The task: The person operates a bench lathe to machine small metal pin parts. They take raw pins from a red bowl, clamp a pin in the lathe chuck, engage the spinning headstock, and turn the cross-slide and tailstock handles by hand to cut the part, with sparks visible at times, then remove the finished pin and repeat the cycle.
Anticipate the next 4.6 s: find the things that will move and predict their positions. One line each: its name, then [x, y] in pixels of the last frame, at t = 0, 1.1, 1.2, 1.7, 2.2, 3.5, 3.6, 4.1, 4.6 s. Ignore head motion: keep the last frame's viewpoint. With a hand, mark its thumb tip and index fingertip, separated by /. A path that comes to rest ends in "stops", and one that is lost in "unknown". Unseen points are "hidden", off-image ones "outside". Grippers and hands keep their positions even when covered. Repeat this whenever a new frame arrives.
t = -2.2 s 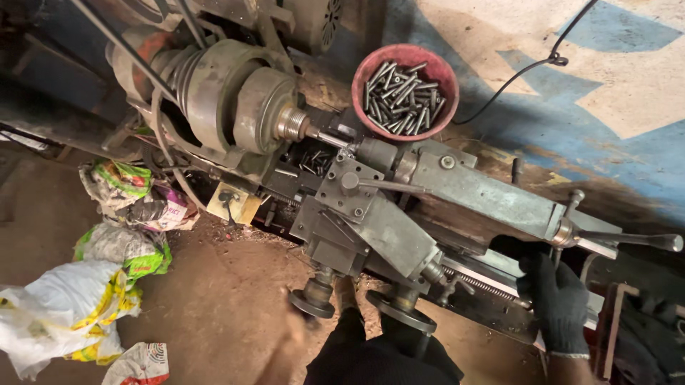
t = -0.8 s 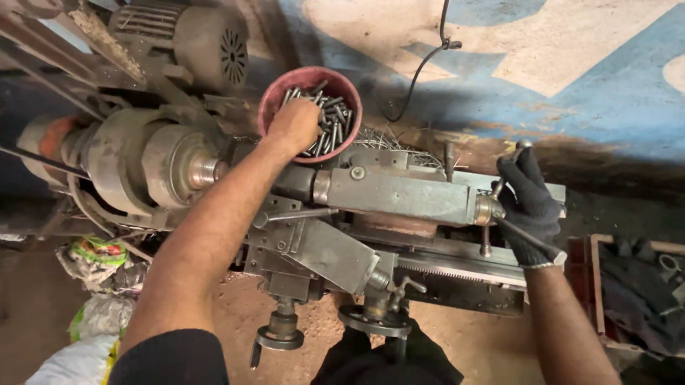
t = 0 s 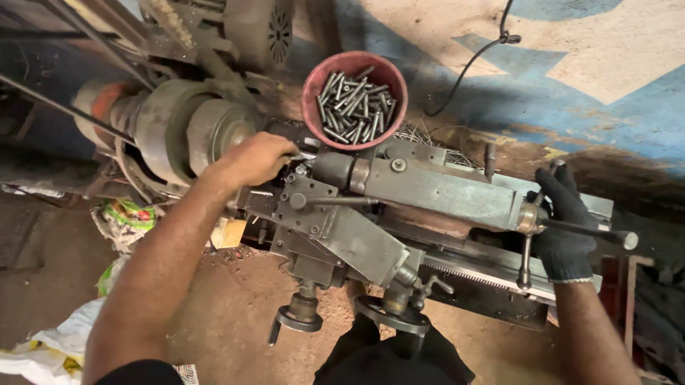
spoked metal tailstock handle: [534, 218] [541, 216] [540, 216] [546, 215] [541, 216] [553, 213] [552, 213] [553, 214] [546, 211]
left hand: [287, 159]/[298, 152] [280, 161]/[293, 156] [279, 161]/[289, 157] [282, 159]/[294, 155] [264, 250]/[258, 244] [320, 325]/[292, 299] [323, 328]/[290, 302] [289, 317]/[322, 320] [253, 298]/[251, 298]
right hand: [525, 204]/[540, 175] [590, 179]/[583, 180] [589, 190]/[585, 191] [556, 271]/[553, 273] [535, 228]/[504, 237] [543, 234]/[518, 249] [543, 233]/[518, 249] [535, 245]/[524, 254] [609, 162]/[650, 140]

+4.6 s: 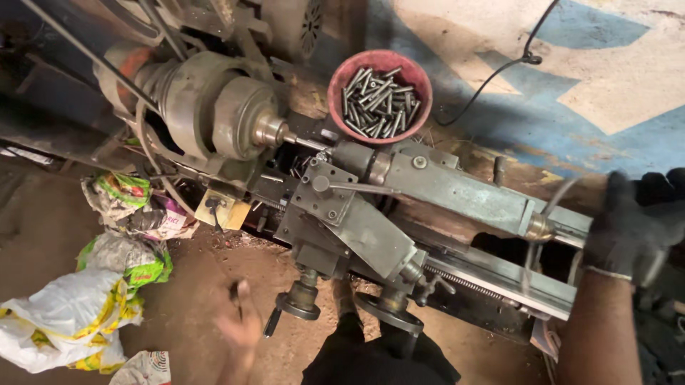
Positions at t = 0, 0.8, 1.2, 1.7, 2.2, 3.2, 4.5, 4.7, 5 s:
spoked metal tailstock handle: [544, 228] [524, 232] [526, 231] [534, 231] [536, 230] [538, 228] [551, 229] stops
small steel pin: hidden hidden [350, 80] [314, 145] stops
left hand: [247, 283]/[245, 283] [369, 99]/[365, 100] [346, 91]/[347, 85] [304, 145]/[307, 136] [296, 143]/[298, 146] [300, 143]/[300, 144] [284, 308]/[292, 292] [301, 316]/[301, 300] [313, 317]/[298, 296]
right hand: [608, 187]/[649, 170] [519, 233]/[545, 203] [522, 216]/[577, 188] [527, 214]/[547, 183] [531, 214]/[546, 187] [607, 287]/[579, 271] [536, 246]/[511, 259] [535, 251]/[513, 259] [540, 250]/[519, 257]

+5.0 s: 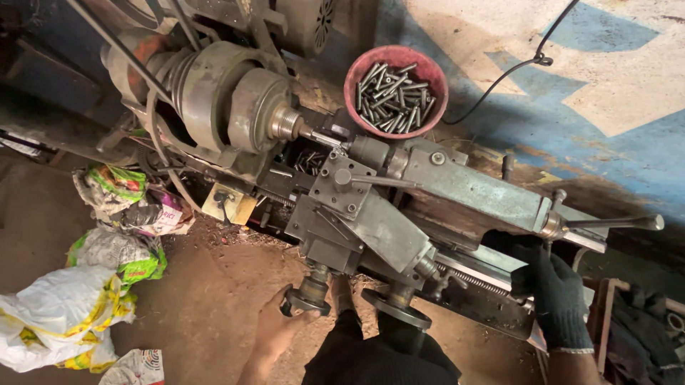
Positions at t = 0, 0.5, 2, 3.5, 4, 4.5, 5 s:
spoked metal tailstock handle: [558, 225] [553, 224] [527, 230] [539, 228] [545, 227] [552, 226] [561, 230]
left hand: [317, 313]/[301, 292] [300, 291]/[309, 296] [360, 93]/[360, 96] [297, 143]/[307, 142] [303, 140]/[308, 140] [266, 217]/[259, 211] [334, 317]/[325, 316]
right hand: [543, 248]/[521, 255] [618, 245]/[612, 228] [535, 244]/[498, 246] [534, 215]/[558, 185] [614, 300]/[598, 281] [645, 195]/[650, 192] [635, 195]/[651, 187]

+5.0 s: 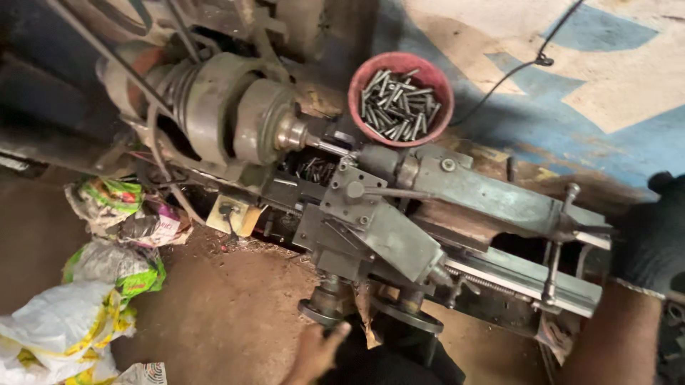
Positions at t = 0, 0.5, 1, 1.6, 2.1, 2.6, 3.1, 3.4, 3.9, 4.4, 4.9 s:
spoked metal tailstock handle: [564, 227] [567, 225] [566, 224] [560, 220] [560, 224] [547, 220] [540, 224] [535, 226] [538, 225] [543, 222] [552, 223]
small steel pin: hidden hidden hidden hidden hidden hidden hidden [401, 88] [321, 79] [325, 147] [326, 145]
left hand: [342, 323]/[332, 322] [295, 296]/[321, 299] [336, 322]/[321, 307] [341, 320]/[293, 293] [275, 303]/[290, 301] [255, 259]/[247, 262] [402, 112]/[395, 98] [409, 85]/[403, 82] [323, 93]/[321, 86] [301, 147]/[307, 147] [308, 143]/[314, 136]
right hand: [636, 191]/[651, 182] [634, 197]/[649, 186] [627, 196]/[643, 183] [624, 195]/[640, 179] [576, 250]/[582, 242] [592, 186]/[648, 175] [527, 216]/[554, 181] [526, 221]/[539, 197] [533, 214]/[537, 201] [523, 224]/[529, 213] [599, 285]/[607, 280]

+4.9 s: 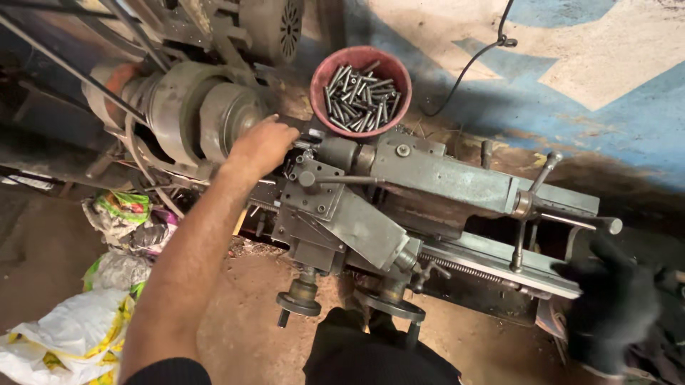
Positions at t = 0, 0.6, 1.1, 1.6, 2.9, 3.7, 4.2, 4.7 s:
left hand: [288, 143]/[293, 137] [288, 276]/[298, 286] [331, 291]/[327, 293] [296, 295]/[307, 293] [286, 298]/[276, 285] [239, 252]/[226, 247] [366, 104]/[354, 90] [334, 102]/[332, 95]
right hand: [580, 266]/[587, 259] [613, 152]/[612, 149] [620, 136]/[606, 148] [616, 139]/[604, 145] [613, 168]/[599, 174] [589, 155]/[622, 136] [533, 175]/[575, 141] [528, 181]/[569, 148]

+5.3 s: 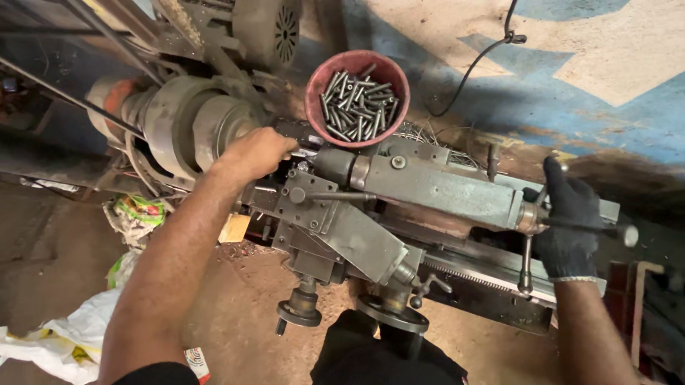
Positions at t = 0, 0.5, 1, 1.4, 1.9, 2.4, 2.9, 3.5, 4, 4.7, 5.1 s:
spoked metal tailstock handle: [535, 218] [534, 215] [538, 212] [535, 213] [547, 212] [556, 207] [554, 204] [560, 203] [557, 204] [555, 212] [545, 214]
small cross-slide handwheel with crank: [299, 313] [299, 313] [299, 313] [299, 313] [314, 310] [323, 299] [318, 304] [315, 306] [317, 307] [311, 309] [301, 313]
left hand: [277, 159]/[285, 155] [283, 153]/[287, 151] [286, 153]/[291, 151] [285, 151]/[294, 142] [292, 283]/[298, 289] [350, 307]/[343, 299] [297, 294]/[324, 294] [332, 317]/[296, 286] [338, 317]/[289, 284] [267, 294]/[272, 279] [284, 166]/[287, 141]
right hand: [545, 180]/[552, 173] [558, 186]/[607, 153] [551, 245]/[545, 239] [599, 286]/[621, 261] [636, 143]/[635, 153] [644, 134]/[643, 135] [640, 138]/[644, 140] [646, 139]/[651, 137] [642, 140]/[647, 140] [524, 244]/[528, 255] [517, 247]/[520, 258]

